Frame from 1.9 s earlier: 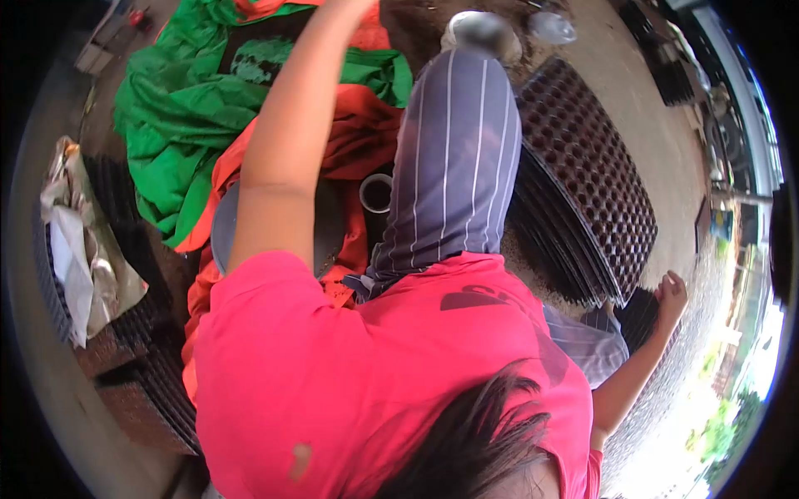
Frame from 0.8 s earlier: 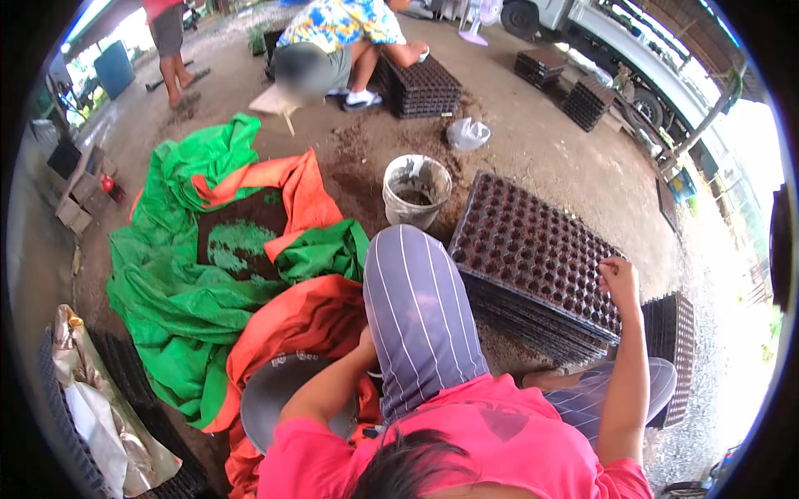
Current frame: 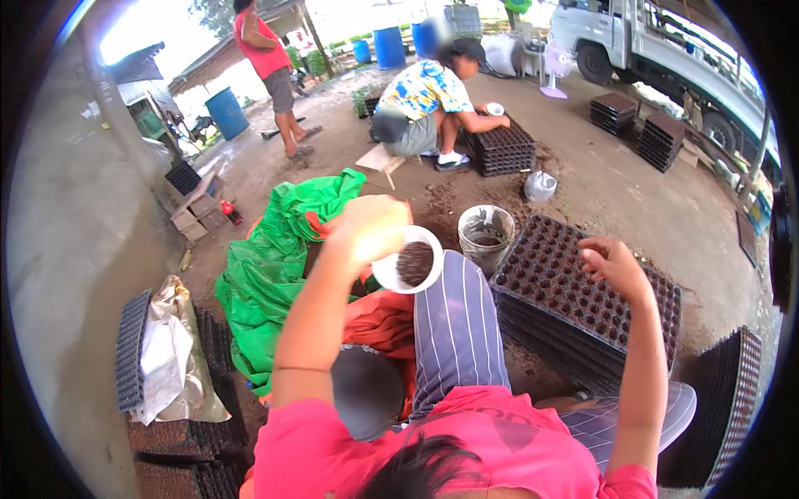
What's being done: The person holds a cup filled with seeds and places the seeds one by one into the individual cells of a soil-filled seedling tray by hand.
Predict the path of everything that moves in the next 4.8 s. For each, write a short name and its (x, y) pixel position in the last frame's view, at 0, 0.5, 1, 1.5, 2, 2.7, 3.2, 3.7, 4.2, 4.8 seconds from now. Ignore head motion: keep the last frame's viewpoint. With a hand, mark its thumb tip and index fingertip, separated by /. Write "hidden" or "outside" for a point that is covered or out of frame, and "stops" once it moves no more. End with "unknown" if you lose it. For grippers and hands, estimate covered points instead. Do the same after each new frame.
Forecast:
white plastic cup of seeds: (408, 259) (585, 294) (601, 263) (596, 274) (590, 255) (597, 242) (596, 249) (598, 284) stops
left hand: (398, 239)/(387, 236) (580, 272)/(575, 267) (578, 264)/(599, 211) (581, 289)/(606, 224) (579, 267)/(593, 223) (586, 263)/(599, 212) (585, 269)/(600, 223) (597, 300)/(609, 258) (596, 303)/(609, 260) (595, 310)/(610, 265)
right hand: (584, 254)/(580, 245) (601, 287)/(597, 278) (615, 255)/(614, 251) (608, 258)/(607, 255) (625, 247)/(627, 228) (640, 263)/(640, 253) (634, 258)/(634, 248) (599, 291)/(599, 282) (594, 292)/(594, 284) (593, 299)/(592, 288)

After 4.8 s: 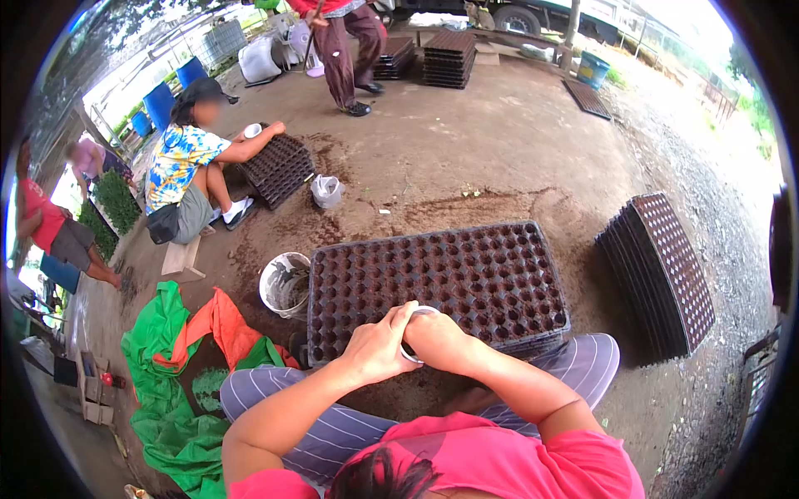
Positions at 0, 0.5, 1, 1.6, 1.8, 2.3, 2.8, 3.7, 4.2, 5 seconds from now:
white plastic cup of seeds: (416, 334) (421, 340) (422, 343) (420, 341) (423, 341) (430, 347) (418, 325) (408, 306) (412, 303) (423, 303)
left hand: (420, 363)/(411, 300) (427, 371)/(416, 305) (426, 375)/(418, 310) (424, 373)/(413, 308) (425, 375)/(416, 309) (425, 378)/(422, 312) (410, 352)/(411, 291) (401, 335)/(400, 273) (408, 330)/(407, 271) (427, 332)/(422, 273)
right hand: (414, 344)/(407, 332) (416, 348)/(410, 340) (415, 355)/(410, 346) (413, 349)/(412, 344) (418, 350)/(417, 342) (425, 355)/(426, 349) (537, 237)/(535, 234) (533, 229)/(533, 228) (542, 234)/(535, 233) (420, 324)/(416, 317)

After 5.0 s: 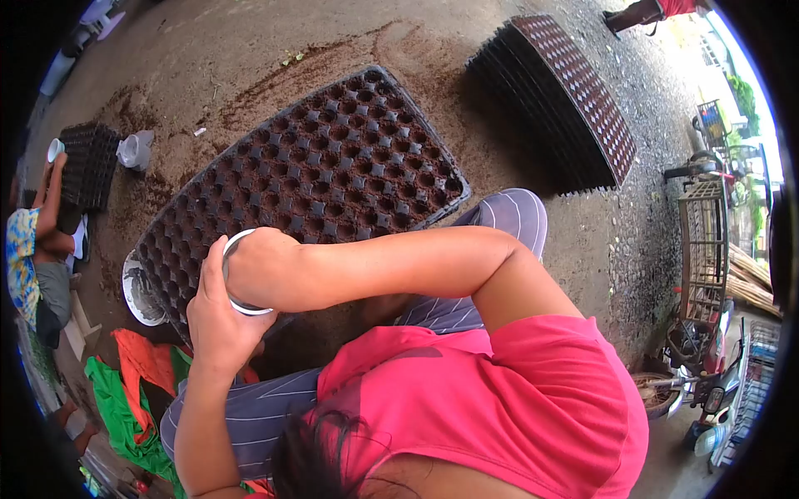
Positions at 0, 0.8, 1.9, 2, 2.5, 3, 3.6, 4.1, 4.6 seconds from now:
white plastic cup of seeds: (247, 273) hidden hidden (246, 275) (247, 274) (262, 268) (265, 278) (259, 280) (259, 282)
right hand: (264, 291)/(254, 284) (400, 96)/(394, 91) (402, 110)/(401, 105) (400, 111)/(401, 105) (395, 106)/(399, 99) (332, 189)/(325, 184) (274, 297)/(265, 288) (425, 131)/(419, 122) (433, 145)/(427, 136)

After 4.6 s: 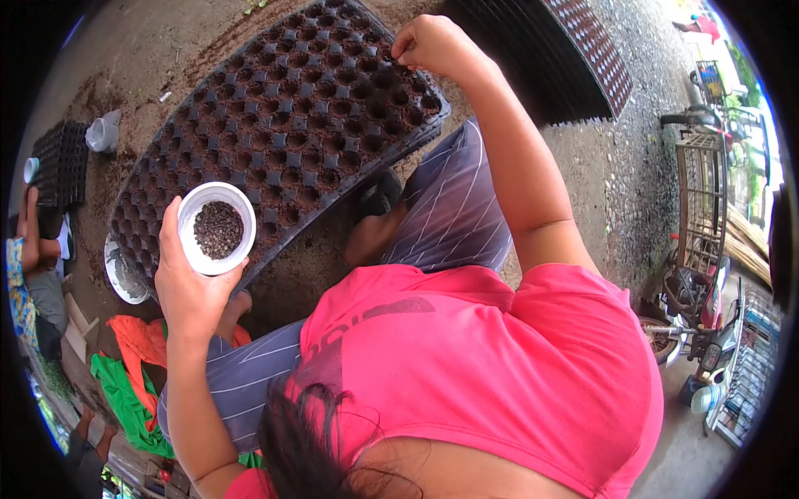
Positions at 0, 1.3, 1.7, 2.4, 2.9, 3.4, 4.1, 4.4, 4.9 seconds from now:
white plastic cup of seeds: (215, 228) (234, 231) (240, 231) (236, 233) (235, 231) (262, 228) (277, 208) (261, 210) (260, 212)
left hand: (237, 259)/(177, 196) (249, 262)/(193, 195) (255, 261)/(201, 196) (252, 262)/(197, 198) (252, 262)/(197, 196) (278, 255)/(230, 185) (298, 234)/(237, 163) (279, 242)/(218, 172) unknown
right hand: (403, 61)/(397, 53) (307, 152)/(292, 150) (428, 79)/(416, 72) (431, 81)/(423, 72) (406, 68)/(407, 63) (310, 225)/(309, 223) (333, 181)/(322, 173) (426, 110)/(416, 100) (425, 108)/(412, 101)

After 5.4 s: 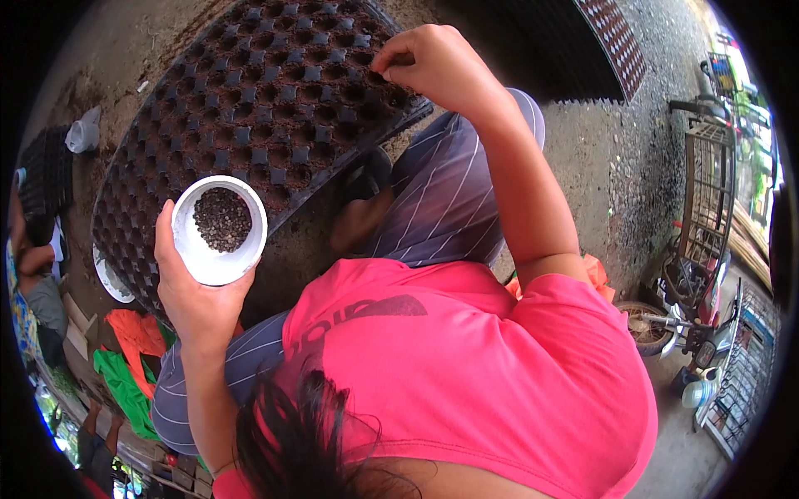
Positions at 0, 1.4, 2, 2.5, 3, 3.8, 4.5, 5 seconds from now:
white plastic cup of seeds: (218, 230) (225, 223) (220, 229) (239, 226) (223, 235) (221, 231) (220, 227) (202, 223)
left hand: (244, 259)/(168, 198) (259, 252)/(182, 188) (241, 254)/(170, 199) (268, 253)/(195, 189) (241, 259)/(171, 208) unknown
right hand: (393, 70)/(378, 59) (243, 250)/(240, 244) (360, 46)/(347, 39) (253, 250)/(247, 241) (377, 75)/(367, 64) (347, 30)/(341, 28) (254, 220)/(249, 216) (226, 130)/(219, 120)

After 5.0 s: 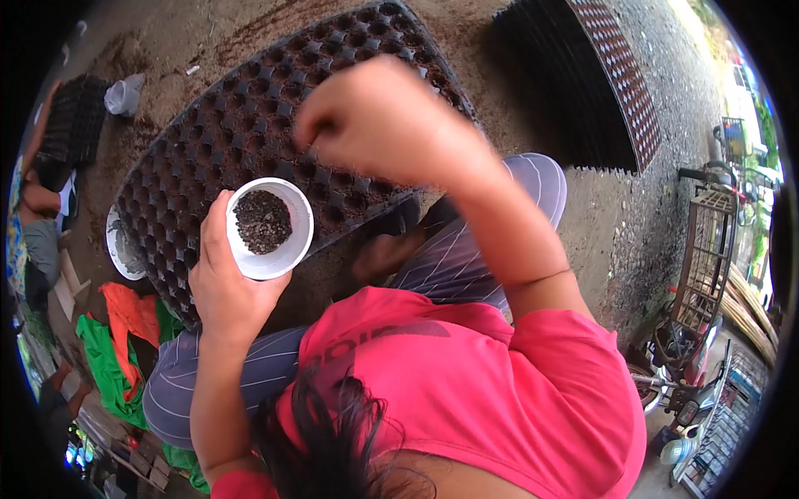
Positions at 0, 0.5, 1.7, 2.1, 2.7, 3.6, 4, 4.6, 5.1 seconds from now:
white plastic cup of seeds: (267, 227) (267, 218) hidden (263, 209) (242, 216) (237, 210) (244, 208) (224, 194) (232, 197)
right hand: (326, 149)/(316, 137) (406, 45)/(398, 40) (386, 31)/(383, 24) (347, 38)/(334, 34) (263, 218)/(255, 213) (388, 24)/(383, 18) (272, 230)/(267, 222) (310, 30)/(303, 26) (252, 175)/(251, 170)

